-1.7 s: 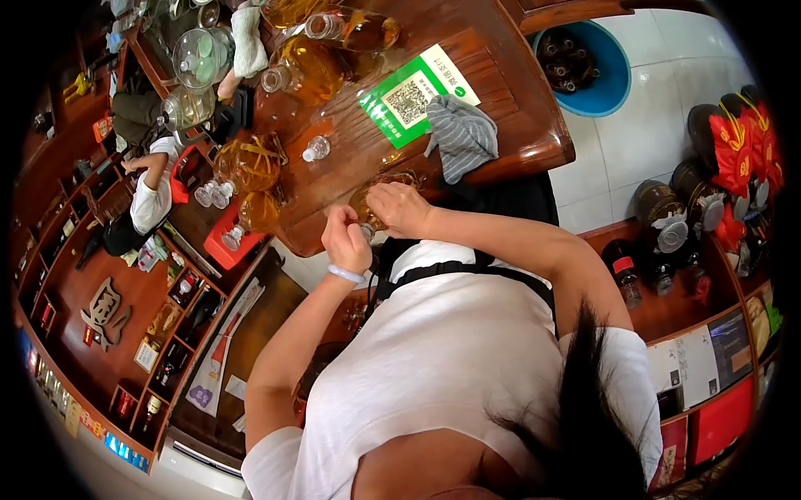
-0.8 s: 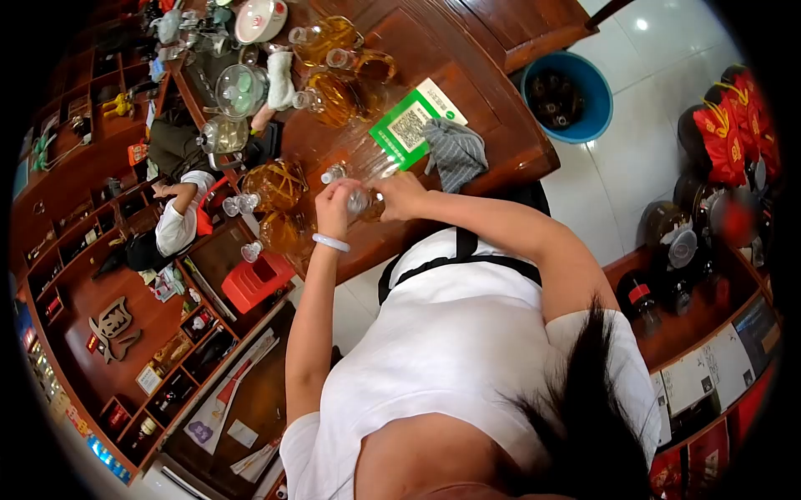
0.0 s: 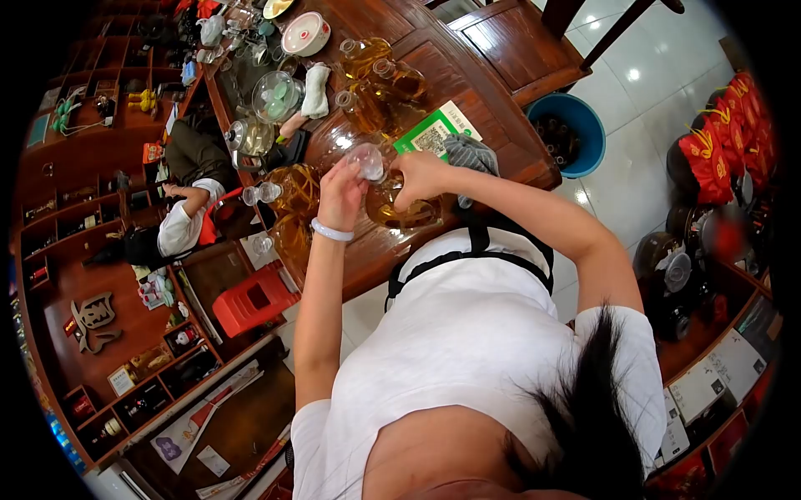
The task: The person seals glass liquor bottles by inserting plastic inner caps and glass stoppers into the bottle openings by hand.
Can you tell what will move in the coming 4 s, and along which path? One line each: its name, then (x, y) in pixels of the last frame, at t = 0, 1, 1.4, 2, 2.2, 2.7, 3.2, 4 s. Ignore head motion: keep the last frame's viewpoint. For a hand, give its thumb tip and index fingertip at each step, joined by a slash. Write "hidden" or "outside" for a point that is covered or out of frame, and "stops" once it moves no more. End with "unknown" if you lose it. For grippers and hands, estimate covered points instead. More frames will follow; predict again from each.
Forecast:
clear glass stopper: (365, 161) hidden hidden hidden hidden (393, 213) (395, 211) hidden
left hand: (347, 159)/(364, 145) (394, 197)/(391, 207) (401, 193)/(396, 199) (394, 200)/(396, 201) (392, 200)/(394, 204) (379, 194)/(388, 202) (385, 196)/(389, 206) (388, 190)/(387, 200)
right hand: (402, 209)/(398, 179) (410, 226)/(403, 202) (409, 223)/(402, 199) (408, 217)/(404, 196) (409, 221)/(404, 197) (410, 221)/(405, 201) (410, 221)/(404, 200) (407, 217)/(399, 195)

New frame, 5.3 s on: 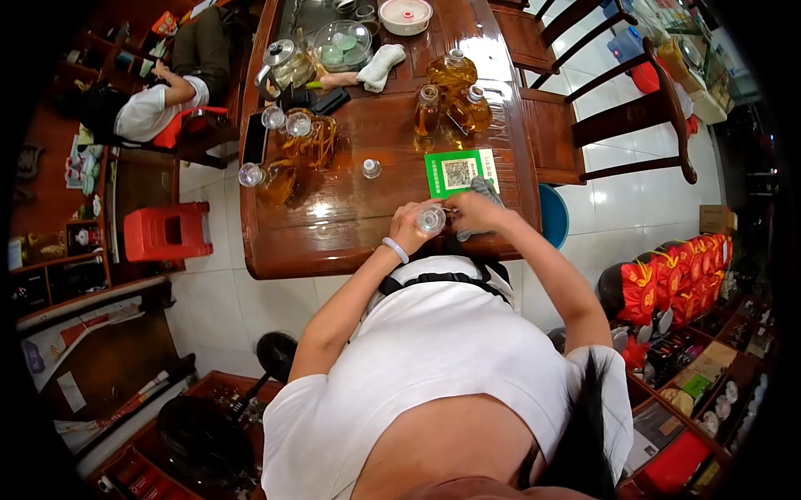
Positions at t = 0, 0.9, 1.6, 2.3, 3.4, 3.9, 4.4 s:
round glass bottle of amber liquor: (444, 222) (414, 214) (412, 199) (419, 202) (380, 189) (404, 193) (427, 214)
clear glass stopper: (431, 220) hidden hidden (426, 214) (341, 138) (369, 143) (428, 210)
left hand: (441, 227)/(440, 207) (428, 219)/(419, 208) (424, 214)/(425, 204) (429, 220)/(424, 200) (373, 161)/(375, 155) (400, 165)/(399, 158) (435, 214)/(426, 199)
right hand: (451, 228)/(450, 214) (401, 228)/(415, 221) (408, 213)/(417, 216) (436, 189)/(433, 202) (517, 425)/(495, 423) (566, 470)/(531, 477) (408, 186)/(410, 178)

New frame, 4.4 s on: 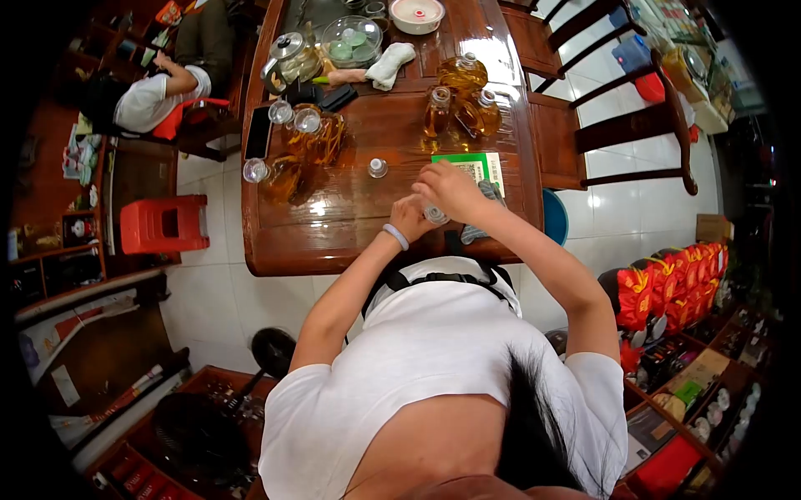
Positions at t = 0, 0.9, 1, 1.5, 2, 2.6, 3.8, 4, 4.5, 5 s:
round glass bottle of amber liquor: (434, 216) (415, 202) (415, 200) (418, 192) (419, 198) (408, 197) (420, 179) (421, 178) (421, 186) (435, 210)
left hand: (443, 217)/(434, 201) (428, 214)/(423, 201) (427, 212)/(422, 198) (428, 210)/(425, 197) (431, 212)/(424, 194) (408, 209)/(401, 184) (449, 211)/(432, 175) (447, 207)/(435, 173) (446, 211)/(442, 182) (436, 199)/(434, 200)
right hand: (420, 189)/(421, 180) (407, 214)/(415, 212) (411, 215)/(418, 214) (416, 203)/(422, 206) (439, 185)/(437, 200) (413, 196)/(422, 205) (420, 199)/(425, 195) (422, 198)/(428, 193) (425, 198)/(431, 198) (436, 227)/(434, 194)

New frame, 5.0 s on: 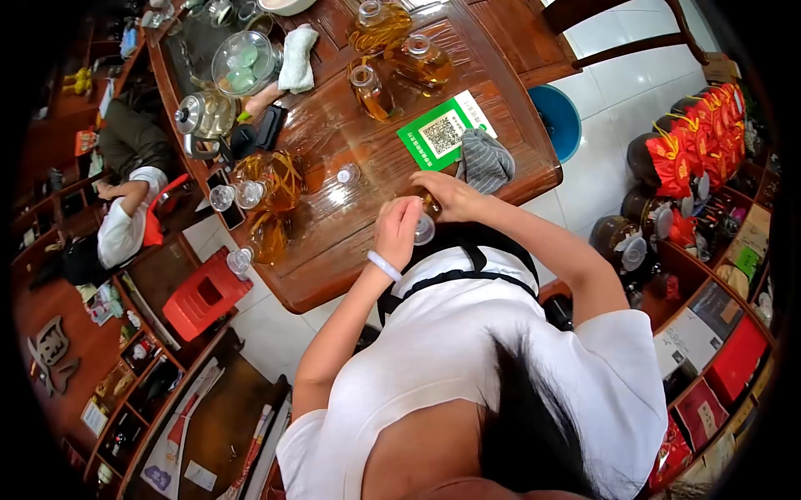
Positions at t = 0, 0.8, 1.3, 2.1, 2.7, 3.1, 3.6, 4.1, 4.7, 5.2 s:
round glass bottle of amber liquor: (423, 206) (408, 229) (418, 230) (436, 202) (436, 201) (429, 203) (458, 182) (450, 246) (449, 331) (424, 390)
clear glass stopper: (421, 229) (383, 242) (403, 243) hidden hidden (418, 212) (396, 127) (399, 154) (442, 418) (416, 408)
left hand: (415, 205)/(415, 201) (377, 213)/(387, 229) (394, 222)/(396, 235) (436, 211)/(430, 220) (443, 225)/(437, 223) (408, 182)/(406, 196) (368, 138)/(377, 124) (444, 284)/(403, 206) (424, 363)/(415, 286) (426, 382)/(385, 321)
right hand: (434, 215)/(415, 185) (425, 229)/(421, 211) (427, 231)/(424, 215) (440, 219)/(438, 202) (438, 210)/(437, 204) (436, 214)/(436, 193) (463, 188)/(462, 153) (474, 259)/(460, 208) (422, 453)/(399, 394) (345, 427)/(361, 378)

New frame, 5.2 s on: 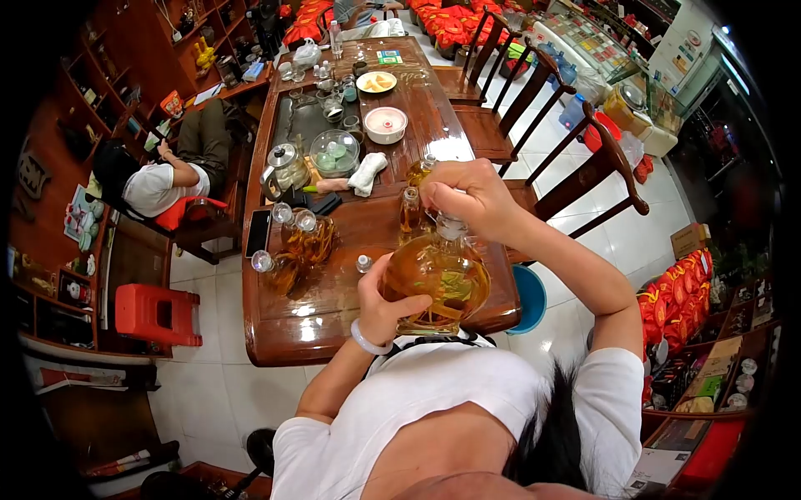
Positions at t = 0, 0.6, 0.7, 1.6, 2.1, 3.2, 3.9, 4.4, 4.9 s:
round glass bottle of amber liquor: (434, 278) (413, 252) (415, 258) (411, 249) (399, 236) (405, 278) (415, 291) (422, 289) (425, 276)
clear glass stopper: (452, 219) (439, 203) (446, 192) (438, 190) (391, 135) (405, 254) (406, 290) hidden hidden
left hand: (428, 298)/(414, 255) (419, 275)/(394, 238) (411, 278)/(392, 237) (413, 270)/(391, 231) (375, 247)/(390, 209) (393, 297)/(392, 258) (415, 266)/(408, 286) (423, 271)/(415, 281) (429, 275)/(425, 277)
right hand: (433, 191)/(432, 203) (426, 175)/(429, 182) (422, 160)/(416, 173) (410, 158)/(414, 186) (408, 177)/(396, 165) (420, 295)/(419, 259) (414, 305)/(414, 282) (412, 306)/(415, 284) (416, 298)/(418, 278)

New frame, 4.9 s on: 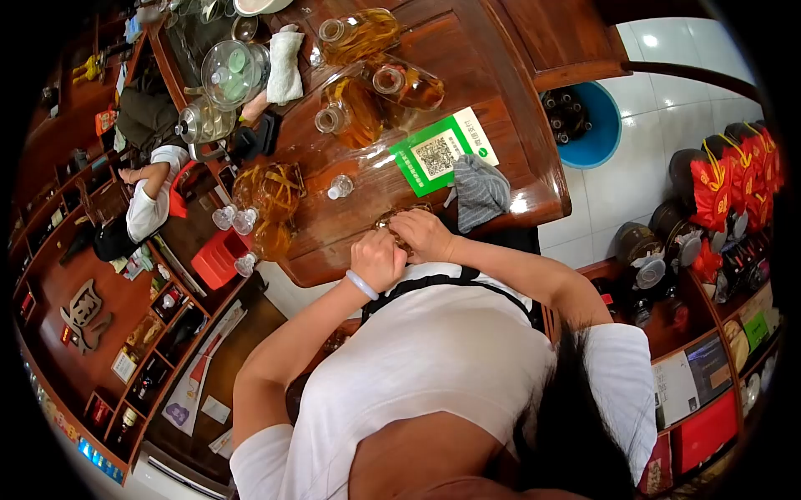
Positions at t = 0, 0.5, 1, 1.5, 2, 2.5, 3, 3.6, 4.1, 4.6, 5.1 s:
round glass bottle of amber liquor: (400, 227) (399, 239) (403, 249) (400, 236) (394, 223) (403, 244) (398, 235) (400, 237) (397, 210) (392, 213) (398, 234)
left hand: (398, 246)/(392, 250) (394, 245)/(388, 250) (386, 240)/(388, 250) (385, 239)/(388, 245) (393, 242)/(393, 248) (390, 230)/(383, 239) (382, 229)/(382, 237) (380, 230)/(383, 228) (379, 243)/(384, 234) (380, 244)/(386, 240) (370, 232)/(377, 224)
right hand: (402, 247)/(395, 227) (398, 249)/(396, 231) (402, 253)/(400, 238) (402, 251)/(393, 230) (400, 248)/(394, 227) (401, 249)/(393, 228) (394, 249)/(390, 219) (407, 255)/(396, 214) (382, 238)/(371, 216) (381, 238)/(372, 216) (410, 239)/(386, 206)

